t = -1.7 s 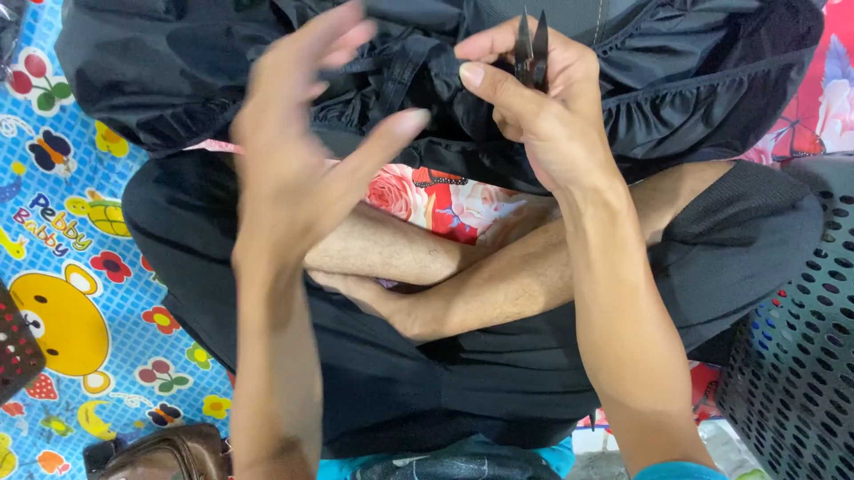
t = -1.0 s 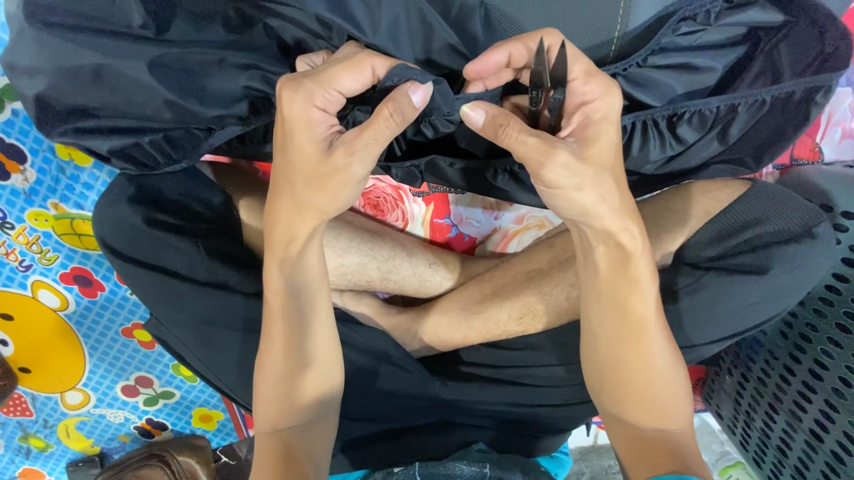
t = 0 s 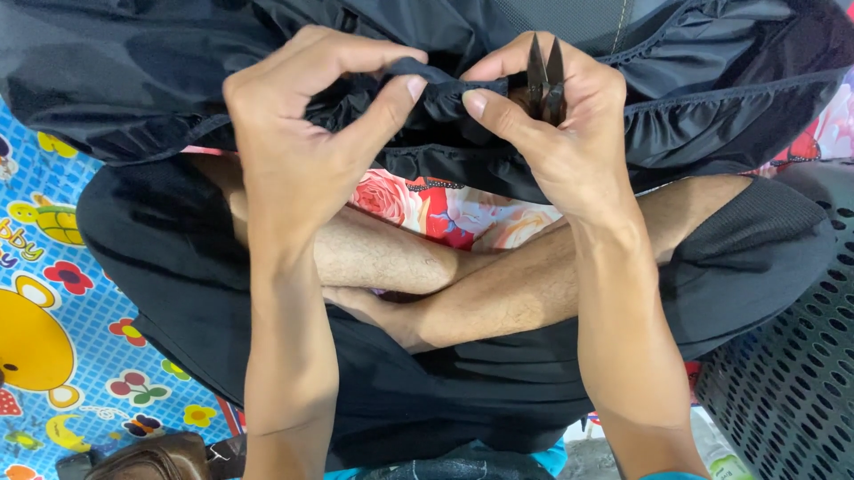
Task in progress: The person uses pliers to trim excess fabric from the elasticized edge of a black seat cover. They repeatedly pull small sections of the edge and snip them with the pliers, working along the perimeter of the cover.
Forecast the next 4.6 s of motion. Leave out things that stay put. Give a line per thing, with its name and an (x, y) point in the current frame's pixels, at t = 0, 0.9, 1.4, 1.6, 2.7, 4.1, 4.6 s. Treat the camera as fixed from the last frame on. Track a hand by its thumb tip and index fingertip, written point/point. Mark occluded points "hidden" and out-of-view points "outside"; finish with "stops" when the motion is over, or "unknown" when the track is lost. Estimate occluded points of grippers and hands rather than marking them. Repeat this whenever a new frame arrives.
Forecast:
black elasticized seat cover: (438, 45) (446, 40) (452, 38) (452, 40) (457, 44) (448, 49) (443, 42)
black thread snips (pliers): (544, 83) (531, 136) (527, 137) (533, 135) (553, 105) (546, 97) (508, 107)
left hand: (414, 66)/(415, 61) (414, 58)/(399, 81) (416, 58)/(405, 73) (420, 59)/(410, 62) (439, 80)/(442, 71) (434, 89)/(436, 94) (443, 90)/(435, 87)
right hand: (466, 91)/(476, 92) (478, 76)/(493, 109) (484, 76)/(495, 105) (465, 87)/(487, 85) (473, 76)/(476, 76) (466, 77)/(471, 74) (500, 136)/(505, 105)

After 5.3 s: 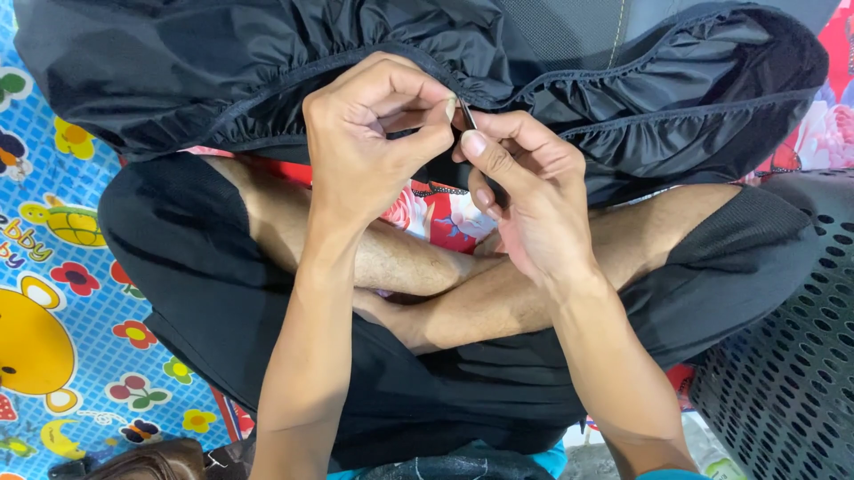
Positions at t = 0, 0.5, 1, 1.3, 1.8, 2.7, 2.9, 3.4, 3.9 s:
black elasticized seat cover: (454, 56) (453, 58) (451, 60) (451, 60) (453, 62) (459, 71) (464, 75) (464, 76) (471, 77)
black thread snips (pliers): (470, 125) (468, 123) (465, 122) (465, 122) (468, 120) (556, 120) (559, 123) (561, 126) (550, 130)
left hand: (446, 108)/(448, 103) (451, 109)/(448, 110) (447, 110)/(448, 115) (447, 113)/(448, 115) (448, 112)/(449, 117) (47, 292)/(76, 287) (153, 364)/(158, 375) (314, 212)/(307, 203) (455, 113)/(412, 114)
right hand: (470, 139)/(464, 125) (468, 134)/(460, 123) (469, 134)/(464, 123) (467, 133)/(461, 128) (471, 132)/(465, 127) (490, 109)/(503, 101) (487, 114)/(505, 103) (484, 121)/(503, 111) (476, 128)/(489, 112)

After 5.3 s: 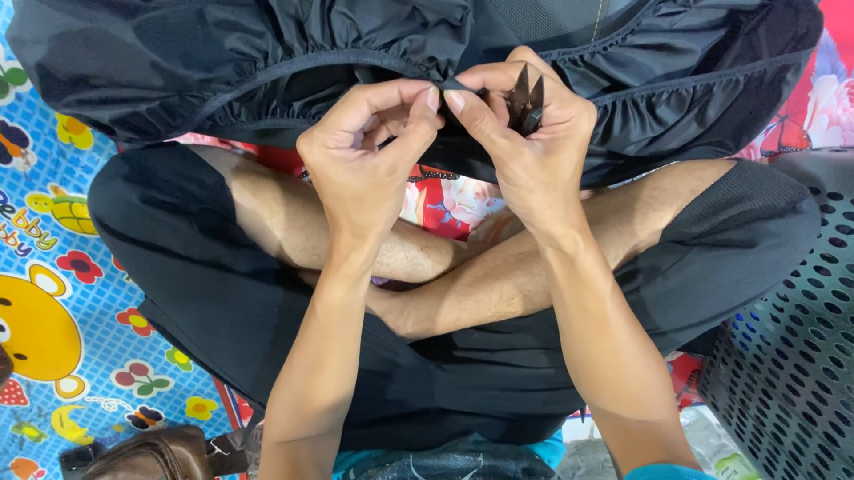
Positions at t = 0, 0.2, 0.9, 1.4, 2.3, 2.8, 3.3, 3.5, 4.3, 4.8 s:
right hand: (450, 90)/(457, 87) (449, 91)/(455, 88) (450, 92)/(456, 99) (450, 92)/(459, 92) (446, 92)/(457, 95) (443, 96)/(449, 100) (447, 93)/(455, 100) (452, 89)/(457, 92) (442, 95)/(453, 105) (449, 89)/(459, 96)

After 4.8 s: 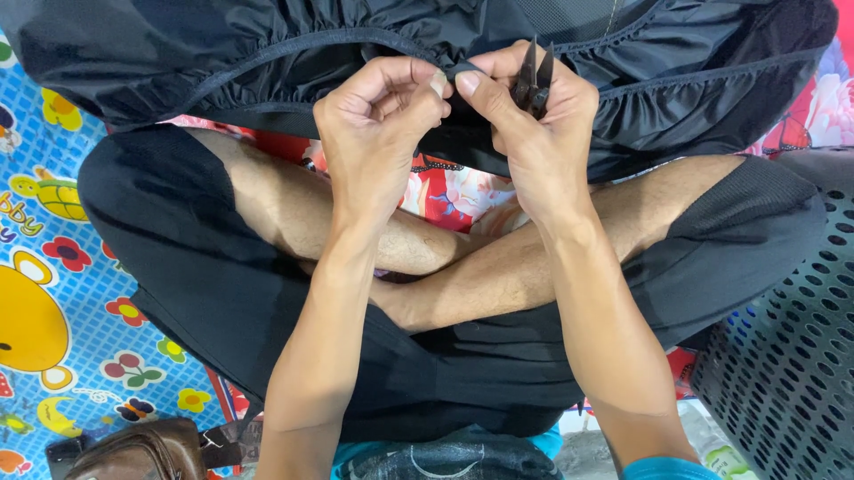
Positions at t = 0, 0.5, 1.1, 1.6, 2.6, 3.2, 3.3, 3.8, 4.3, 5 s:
black elasticized seat cover: (440, 43) (444, 43) (455, 41) (456, 43) (464, 42) (467, 44) (467, 44) (457, 47) (457, 48) (448, 40)
black thread snips (pliers): (534, 81) (539, 76) (539, 71) (537, 110) (547, 104) (541, 111) (539, 113) (527, 117) (529, 99) (488, 144)
right hand: (464, 73)/(475, 81) (476, 69)/(487, 80) (484, 69)/(481, 72) (459, 88)/(474, 63) (479, 81)/(485, 74) (475, 85)/(482, 89) (471, 85)/(478, 89) (462, 91)/(468, 95) (464, 88)/(469, 88) (494, 106)/(481, 107)

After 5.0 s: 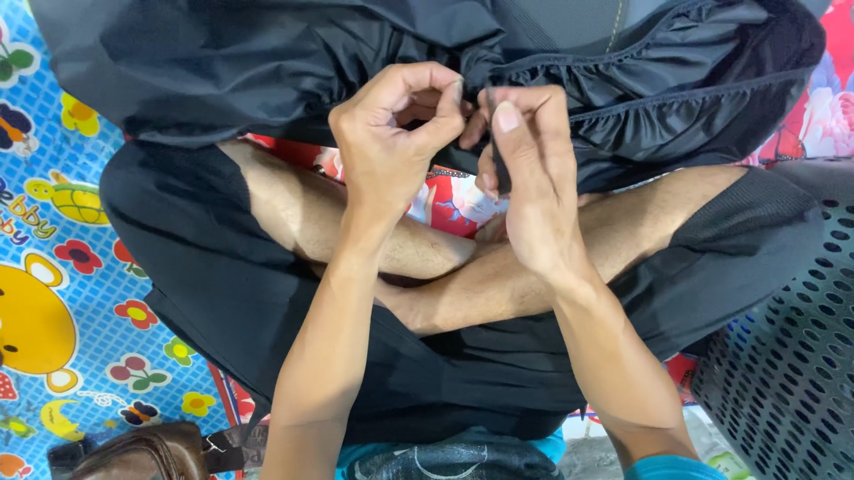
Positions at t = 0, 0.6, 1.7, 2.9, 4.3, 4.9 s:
black thread snips (pliers): (499, 149) (480, 145) stops
right hand: (505, 113)/(492, 114) (486, 110)/(479, 132) (484, 108)/(479, 128) stops

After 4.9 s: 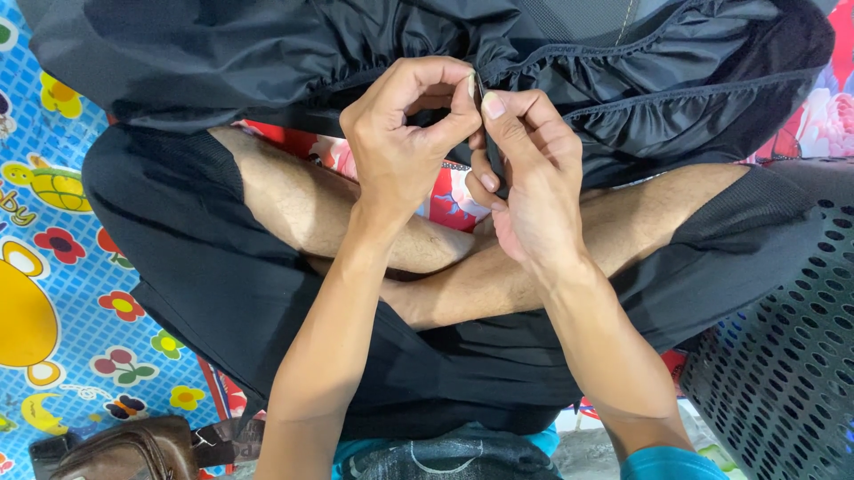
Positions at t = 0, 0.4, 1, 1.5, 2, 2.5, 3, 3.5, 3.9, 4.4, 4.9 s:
black elasticized seat cover: (467, 45) (467, 43) (467, 44) (470, 43) (474, 62) (492, 70) (523, 75) (541, 42) (534, 47) (519, 51) (535, 59)
black thread snips (pliers): (488, 133) (490, 132) (490, 133) (575, 103) (574, 82) (569, 83) (592, 79) (609, 80) (604, 113) (600, 106) (592, 112)
left hand: (467, 85)/(468, 85) (468, 87)/(469, 83) (471, 90)/(469, 83) (471, 84)/(469, 80) (361, 92)/(360, 80) (161, 339)/(170, 344) (126, 309)/(93, 306) (492, 48)/(486, 58) (483, 72)/(482, 93) (480, 72)/(470, 78) (508, 89)/(513, 81)
right hand: (491, 102)/(489, 118) (492, 101)/(490, 119) (494, 98)/(491, 113) (521, 75)/(542, 82) (527, 80)/(533, 38) (511, 76)/(510, 57) (540, 64)/(563, 68) (553, 60)/(575, 65) (544, 80)/(566, 39) (539, 80)/(540, 76) (528, 87)/(539, 80)

